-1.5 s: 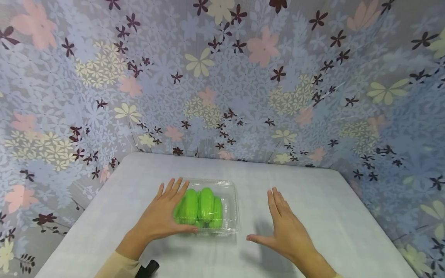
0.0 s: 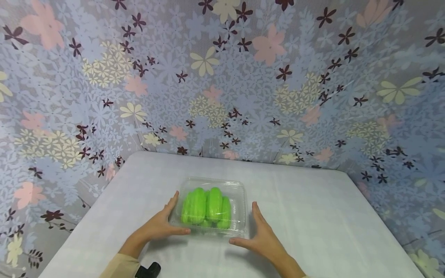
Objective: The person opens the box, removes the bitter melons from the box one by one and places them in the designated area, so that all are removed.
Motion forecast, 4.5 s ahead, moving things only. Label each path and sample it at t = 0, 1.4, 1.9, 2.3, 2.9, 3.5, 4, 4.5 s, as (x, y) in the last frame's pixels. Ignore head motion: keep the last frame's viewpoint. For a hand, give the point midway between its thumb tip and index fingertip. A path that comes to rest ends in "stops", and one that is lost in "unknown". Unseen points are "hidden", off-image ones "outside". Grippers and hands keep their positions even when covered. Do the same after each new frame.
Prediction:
left hand: (190, 208) (191, 208) (189, 207) (190, 207) (194, 205) (196, 195) (197, 198) (195, 199)

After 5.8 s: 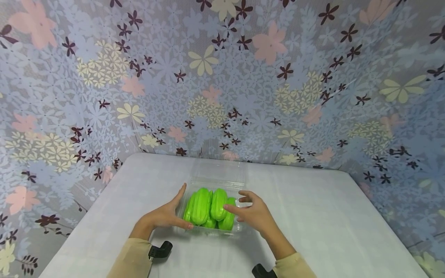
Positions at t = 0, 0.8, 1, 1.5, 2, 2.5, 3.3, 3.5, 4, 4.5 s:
green bitter melon: (219, 205) (219, 205) (219, 205) (217, 203) (217, 202) (220, 202) (222, 202) (221, 202) (220, 202) (233, 194)
right hand: (237, 196) (230, 197) (228, 197) (224, 196) (223, 198) (225, 199) (227, 199) (228, 199) (227, 198) (240, 193)

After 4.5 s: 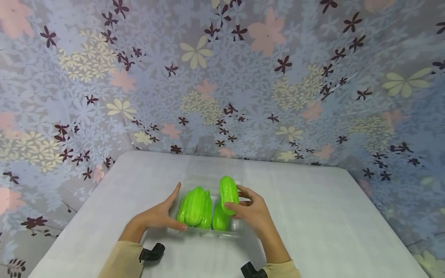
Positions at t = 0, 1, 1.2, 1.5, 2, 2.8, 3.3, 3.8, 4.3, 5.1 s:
green bitter melon: (229, 195) (273, 187) (282, 189) (300, 193) (314, 200) (313, 205) (306, 208) stops
right hand: (236, 193) (279, 185) (289, 186) (306, 191) (320, 200) (322, 204) (325, 197) (324, 192) (299, 184) (268, 187)

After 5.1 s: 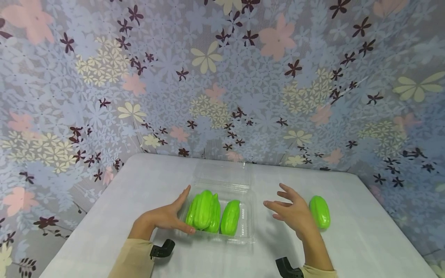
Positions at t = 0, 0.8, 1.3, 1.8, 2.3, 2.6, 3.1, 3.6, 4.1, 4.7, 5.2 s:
green bitter melon: (204, 209) (204, 209) (204, 209) (204, 209) (204, 209) (203, 210) (200, 208) (200, 207) (205, 203) (221, 200) (239, 195)
right hand: (277, 190) (255, 194) (235, 201) (221, 201) (210, 204) (207, 203) (204, 204) (202, 205) (210, 200) (226, 197) (244, 194)

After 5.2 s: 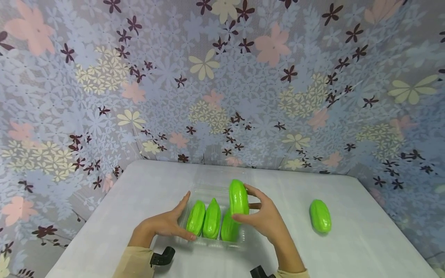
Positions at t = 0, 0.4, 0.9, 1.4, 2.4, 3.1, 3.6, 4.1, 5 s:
green bitter melon: (238, 199) (255, 198) (271, 200) (286, 205) (302, 213) stops
right hand: (243, 198) (259, 195) (276, 196) (292, 202) (308, 208) (311, 203) (302, 192) (282, 192) (258, 197)

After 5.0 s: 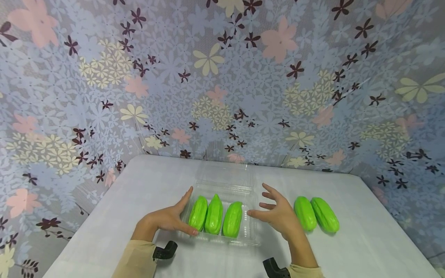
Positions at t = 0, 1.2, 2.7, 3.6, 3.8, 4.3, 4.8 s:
green bitter melon: (233, 219) (232, 219) (231, 214) (246, 205) (252, 204) (266, 205) (278, 207)
right hand: (261, 194) (235, 211) (231, 208) (248, 200) (253, 199) (267, 199) (279, 202)

